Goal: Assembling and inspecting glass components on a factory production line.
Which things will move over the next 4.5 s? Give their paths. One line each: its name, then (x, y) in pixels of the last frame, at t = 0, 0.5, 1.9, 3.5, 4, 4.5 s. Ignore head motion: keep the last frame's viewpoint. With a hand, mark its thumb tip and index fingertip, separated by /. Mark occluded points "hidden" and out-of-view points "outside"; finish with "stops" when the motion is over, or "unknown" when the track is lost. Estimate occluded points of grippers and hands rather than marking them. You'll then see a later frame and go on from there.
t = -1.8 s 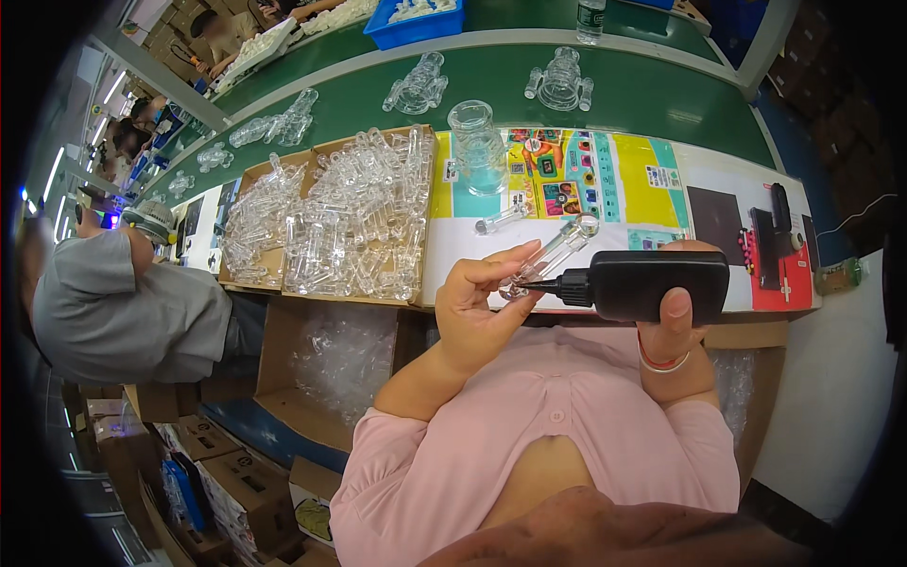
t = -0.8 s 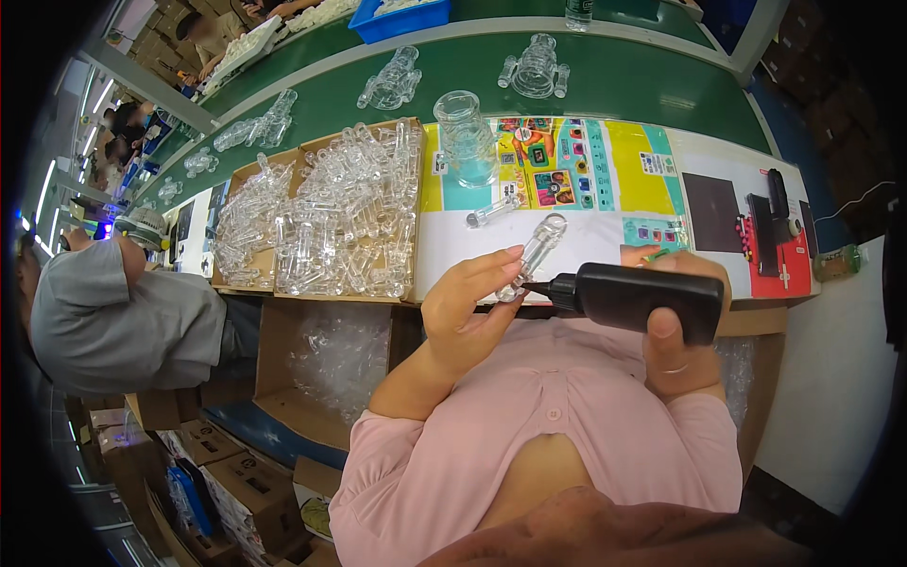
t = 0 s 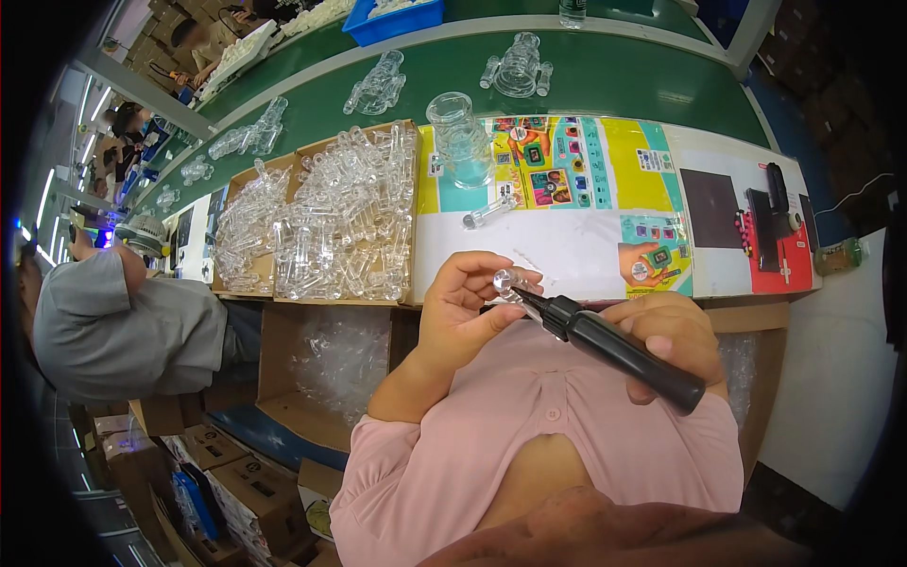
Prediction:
black glue bottle: (624, 354) (602, 369) (657, 165) (650, 166) stops
small clear glass tube piece: (510, 285) (507, 281) (542, 256) (599, 251) (591, 269) hidden
clear glass jar-shaped body: (459, 139) (459, 139) (459, 139) (529, 217) (539, 229) (594, 323)
left hand: (521, 313)/(504, 261) (522, 305)/(499, 261) (532, 238)/(534, 218) (557, 289)/(504, 200) (558, 300)/(507, 212) (561, 385)/(554, 285)
right hand: (617, 393)/(653, 342) (605, 373)/(626, 366) (650, 170)/(666, 156) (610, 259)/(610, 211) (592, 281)/(600, 234) (615, 297)/(587, 250)

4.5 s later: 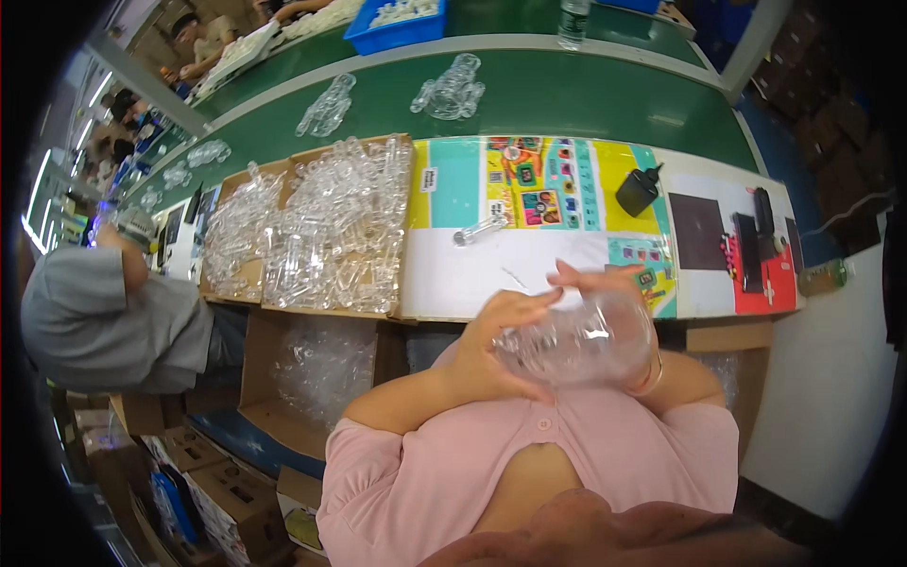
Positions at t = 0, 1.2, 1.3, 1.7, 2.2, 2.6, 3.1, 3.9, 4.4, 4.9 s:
small clear glass tube piece: (482, 230) (482, 230) (482, 230) (488, 228) (552, 291) (560, 310) (575, 354) (571, 249) hidden hidden
clear glass jar-shaped body: (578, 342) (405, 294) (402, 294) (413, 275) (468, 283) (493, 295) (546, 395) (541, 226) (535, 100) (570, 98)
left hand: (544, 400)/(541, 305) (406, 328)/(374, 259) (405, 323)/(398, 256) (446, 307)/(420, 259) (497, 335)/(466, 252) (511, 345)/(488, 261) (534, 406)/(550, 347) (523, 240)/(497, 196) (511, 128)/(519, 140) (486, 77)/(467, 83)
right hand: (599, 317)/(574, 271) (489, 334)/(461, 294) (490, 321)/(463, 286) (513, 238)/(506, 217) (553, 312)/(544, 271) (560, 339)/(555, 294) (619, 340)/(549, 301) (574, 258)/(554, 241) (636, 305)/(650, 280) (682, 456)/(700, 448)

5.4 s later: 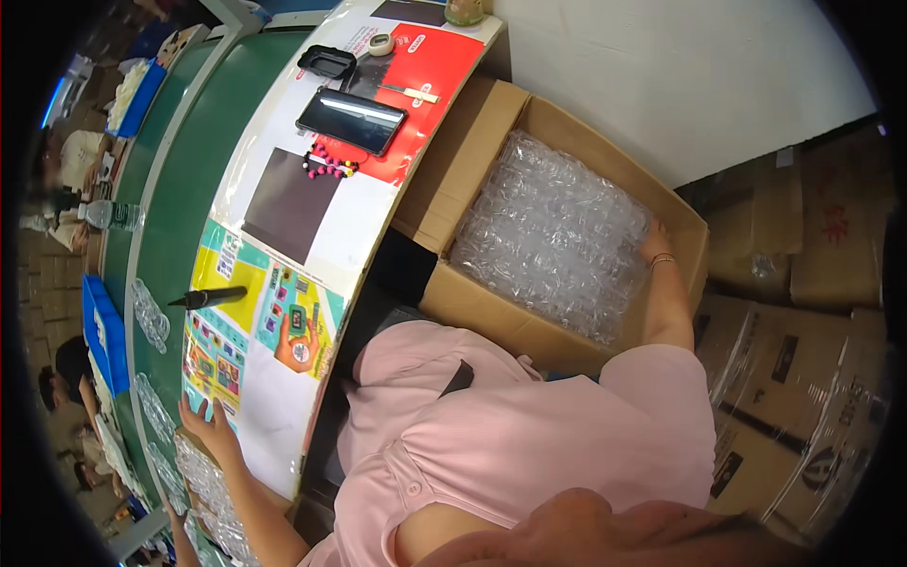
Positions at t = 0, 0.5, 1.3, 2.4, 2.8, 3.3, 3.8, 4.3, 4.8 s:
clear glass jar-shaped body: hidden hidden (458, 288) (157, 561) hidden hidden hidden (159, 481) (152, 534)
clear glass jar-shaped body: hidden hidden (478, 245) (173, 431) (150, 476) (129, 499) (117, 455) (119, 463) hidden
clear glass jar-shaped body: hidden hidden (499, 206) (226, 476) (181, 505) (169, 548) (165, 497) (158, 509) hidden
clear glass jar-shaped body: hidden hidden (519, 166) (315, 392) (214, 452) (200, 514) (194, 457) stops
clear plastic wrapping: hidden hidden (490, 224) (185, 490) (155, 535) (131, 537) (146, 517) (144, 531) hidden
left hand: (210, 401)/(183, 390) (307, 394)/(287, 371) (461, 329)/(454, 293) unknown
right hand: (644, 248)/(657, 214) (621, 284)/(629, 251) (546, 147)/(545, 150) (379, 367)/(330, 307) (248, 426)/(210, 395) (103, 451)/(73, 413) unknown

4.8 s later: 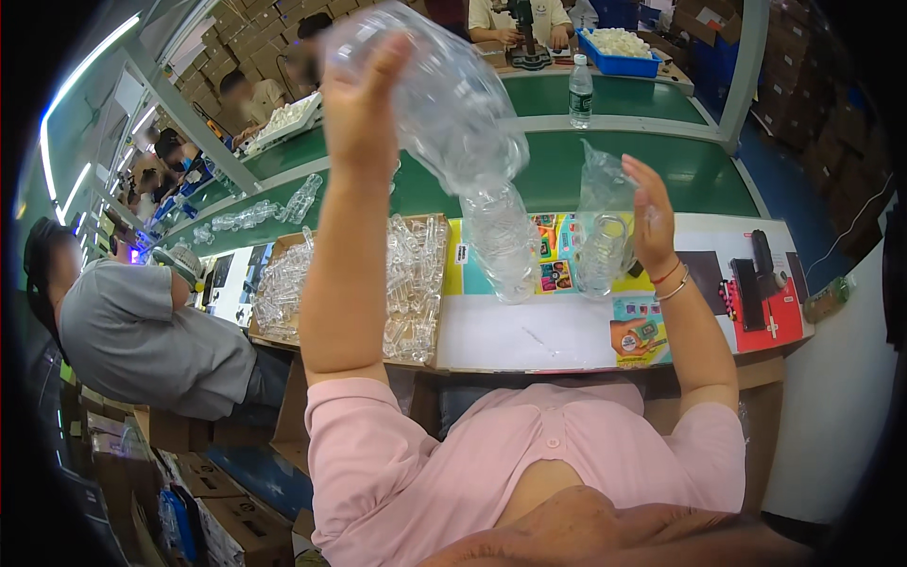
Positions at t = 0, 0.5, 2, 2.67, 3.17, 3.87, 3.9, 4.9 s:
black glue bottle: (637, 252) (637, 252) (637, 252) (637, 252) (637, 252) (637, 252) (637, 252) (658, 254)
clear glass jar-shaped body: (404, 78) (425, 172) hidden (468, 240) stops
clear glass jar-shaped body: (475, 149) (536, 198) (554, 217) stops
clear plastic wrapping: (451, 120) (439, 186) (497, 226) (229, 323) (362, 415) (370, 406) stops
left hand: (398, 44)/(374, 24) (421, 147)/(390, 130) (485, 182)/(472, 172) (233, 332)/(222, 329) (409, 437)/(409, 426) (357, 336)/(348, 321) (359, 338)/(350, 323) (309, 314)/(310, 301)
right hand: (641, 190)/(627, 167) (522, 192)/(516, 142) (554, 154)/(548, 145) (594, 250)/(580, 202) (636, 248)/(600, 226) (695, 204)/(693, 192) (691, 214)/(693, 200) (643, 265)/(649, 254)

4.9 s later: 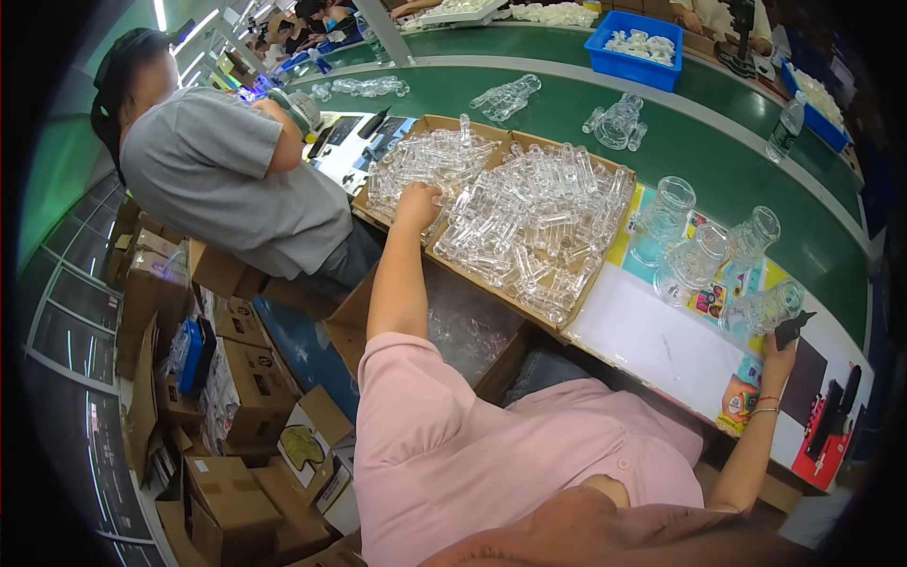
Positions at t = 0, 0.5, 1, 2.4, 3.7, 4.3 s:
black glue bottle: (789, 330) (817, 357) (783, 395) (756, 414) (724, 452) (707, 475)
small clear glass tube piece: hidden (479, 209) (681, 352) (706, 360) (686, 368) (669, 382)
left hand: (431, 207)/(437, 194) (490, 223)/(483, 198) (668, 354)/(678, 332) (675, 387)/(685, 359) (665, 381)/(685, 358) (665, 404)/(674, 361)
right hand: (773, 331)/(781, 324) (807, 352)/(816, 343) (779, 420)/(803, 388) (770, 430)/(780, 384) (709, 458)/(759, 434) (699, 500)/(743, 470)

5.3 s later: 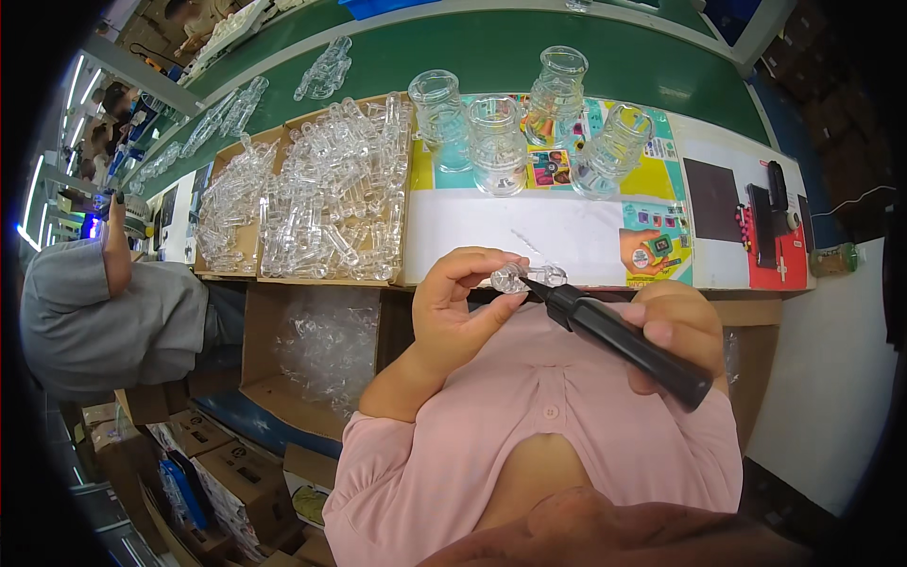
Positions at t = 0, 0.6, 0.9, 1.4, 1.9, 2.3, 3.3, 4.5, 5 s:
black glue bottle: (629, 346) (639, 213) (637, 217) (645, 218) (654, 221) (671, 234) (688, 277) (669, 290) (663, 323)
small clear glass tube piece: (526, 278) (478, 233) (462, 196) (458, 209) stops
small clear glass tube piece: hidden hidden hidden (380, 209) (448, 221) (503, 243) (574, 259) (570, 254) (558, 256)
left hand: (519, 300)/(494, 263) (489, 240)/(469, 205) (475, 196)/(452, 173) (378, 212)/(373, 198) (443, 238)/(406, 218) (515, 258)/(507, 216) (545, 292)/(539, 259) (547, 298)/(524, 277) (538, 288)/(529, 273)
right hand: (616, 396)/(646, 341) (668, 198)/(646, 191) (661, 201)/(643, 200) (667, 200)/(651, 199) (681, 201)/(661, 193) (702, 215)/(679, 221) (725, 284)/(698, 229) (692, 302)/(681, 246) (655, 335)/(683, 282)

